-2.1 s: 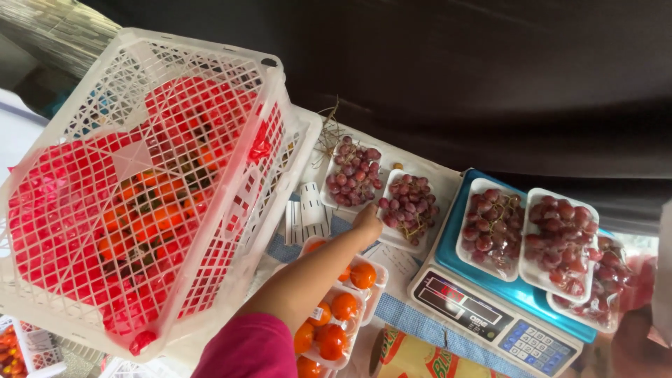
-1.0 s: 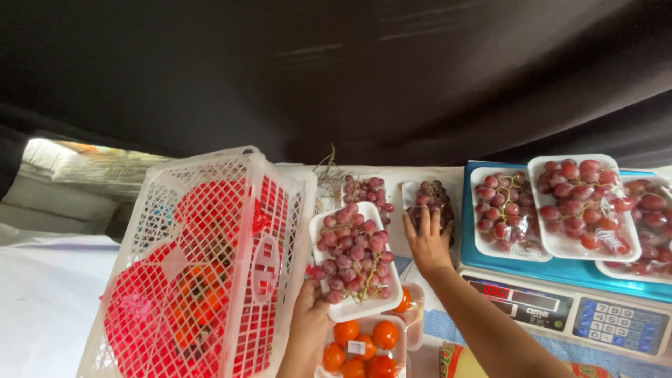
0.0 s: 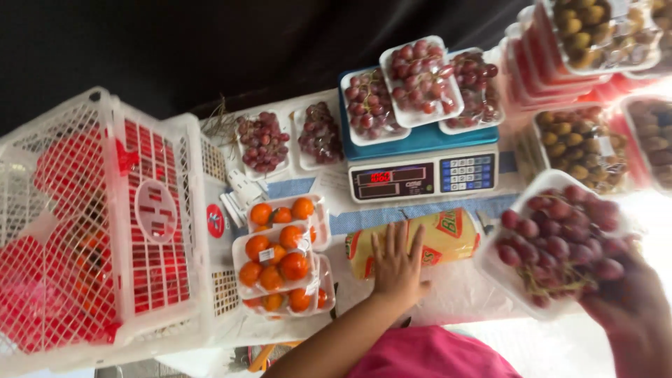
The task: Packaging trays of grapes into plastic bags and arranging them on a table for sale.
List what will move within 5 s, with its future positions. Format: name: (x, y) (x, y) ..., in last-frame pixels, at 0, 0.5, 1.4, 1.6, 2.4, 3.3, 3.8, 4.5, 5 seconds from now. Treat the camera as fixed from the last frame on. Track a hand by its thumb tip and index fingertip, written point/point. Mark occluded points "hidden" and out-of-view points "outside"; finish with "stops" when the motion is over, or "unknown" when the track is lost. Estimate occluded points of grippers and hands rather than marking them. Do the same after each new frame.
white foam tray of red grapes: (560, 244) (651, 319) (566, 267) (499, 236) (458, 223) (589, 268) (581, 265) (464, 226) (611, 275)
yellow Bliss cling film roll: (413, 243) (423, 286) (419, 295) (422, 294) (431, 298) (439, 293) (446, 289) (438, 294) (436, 291)
left hand: (426, 274)/(420, 224) (427, 315)/(438, 255) (435, 315)/(426, 307) (436, 310)/(429, 305) (474, 333)/(472, 339) (483, 311)/(499, 307) (442, 307)/(439, 299) (465, 320)/(457, 310) (476, 273)/(471, 282)
right hand: (603, 225)/(571, 195) outside/(649, 264) (636, 248)/(575, 230) (551, 208)/(504, 204) (497, 188)/(467, 201) (636, 239)/(581, 227) (631, 238)/(578, 224) (508, 197)/(469, 199) (657, 252)/(606, 234)

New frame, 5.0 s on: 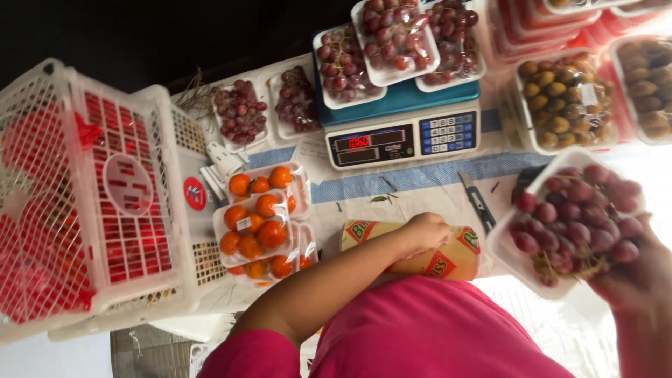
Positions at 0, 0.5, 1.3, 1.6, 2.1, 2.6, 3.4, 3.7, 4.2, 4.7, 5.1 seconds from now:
white foam tray of red grapes: (572, 223) (624, 306) (626, 312) (619, 309) (629, 328) (609, 288) (479, 177) (431, 179) (417, 200) (415, 230) (415, 231)
yellow Bliss cling film roll: (411, 250) (410, 252) (412, 257) (410, 256) (407, 252) (417, 232) (421, 233) (422, 234) (417, 245) stops
left hand: (448, 230)/(442, 238) (463, 242)/(467, 243) (459, 273)/(479, 263) (459, 270)/(473, 269) (457, 248)/(466, 247) (437, 248)/(456, 245) (424, 247)/(427, 246) (437, 265)/(439, 267) (458, 310)/(467, 310) (434, 140)/(431, 137) (421, 148)/(418, 149)
right hand: (618, 195)/(571, 181) outside/(657, 257) outside/(657, 257) outside/(611, 258) outside/(649, 277) (658, 263)/(617, 237) (537, 145)/(504, 155) (474, 142)/(439, 155) (452, 158)/(416, 173) (454, 204)/(441, 213) (462, 187)/(458, 178)

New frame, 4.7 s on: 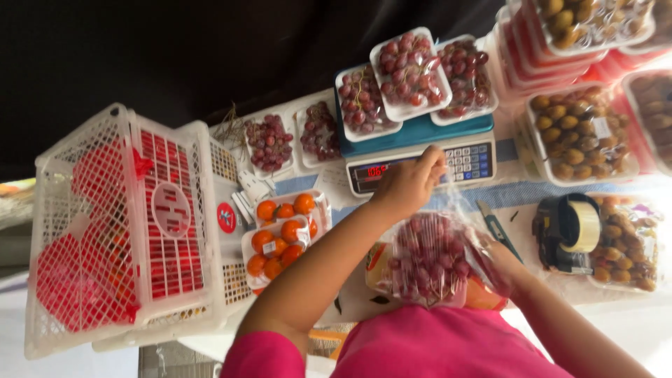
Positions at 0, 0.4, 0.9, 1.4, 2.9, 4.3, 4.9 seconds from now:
left hand: (443, 176)/(440, 173) (433, 181)/(431, 181) (433, 181)/(431, 184) (432, 182)/(432, 185) (402, 199)/(405, 212) (406, 220)/(421, 218) (410, 208)/(429, 228)
right hand: (467, 235)/(455, 244) (475, 219)/(471, 210) (460, 204)/(460, 203) (449, 221)/(447, 215) (463, 206)/(456, 220) (450, 230)/(440, 234) (500, 252)/(499, 247)

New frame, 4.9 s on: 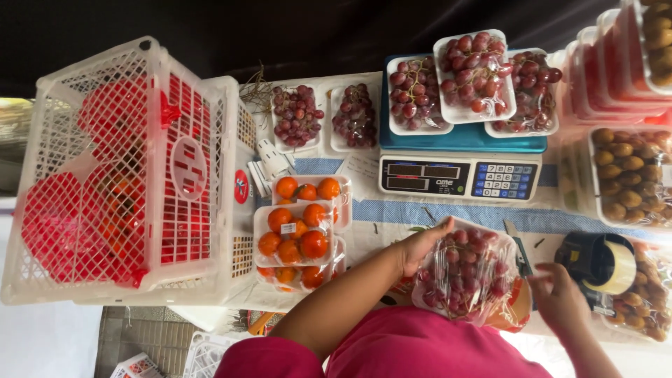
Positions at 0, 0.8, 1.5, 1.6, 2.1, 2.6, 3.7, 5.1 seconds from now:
white foam tray of red grapes: (465, 271) (481, 312) (485, 358) (489, 362) (464, 355) (467, 361) (476, 370) (478, 360)
dark utility knife: (520, 252) (520, 252) (520, 252) (520, 252) (520, 252) (530, 249) (523, 314) (569, 270)
left hand: (454, 218)/(468, 241) (445, 238)/(484, 270) (400, 289)/(406, 294) (368, 298)/(392, 310) (445, 281)/(467, 294) (446, 278)/(465, 290) (452, 293)/(477, 307) (436, 273)/(440, 285)
right hand: (527, 278)/(525, 272) (573, 286)/(484, 278) (496, 289)/(480, 308) (495, 290)/(479, 309) (506, 288)/(490, 310) (539, 285)/(552, 272) (543, 339)/(531, 324) (499, 283)/(498, 296)

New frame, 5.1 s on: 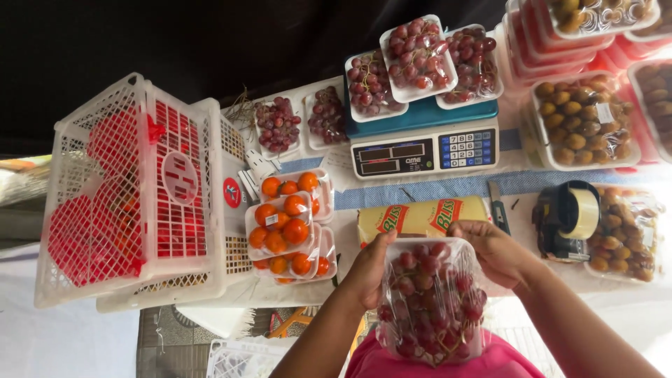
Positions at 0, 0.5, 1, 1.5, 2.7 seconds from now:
white foam tray of red grapes: (432, 299) (434, 275) (430, 257) (425, 266) (433, 265)
left hand: (391, 230)/(400, 243) (385, 211)/(428, 216) (375, 197)/(446, 209) (374, 200)/(418, 206) (387, 188)/(439, 203)
right hand: (449, 231)/(449, 242) (487, 234)/(468, 222) (510, 279)/(516, 289) (490, 255)/(488, 250) (522, 222)/(520, 237)

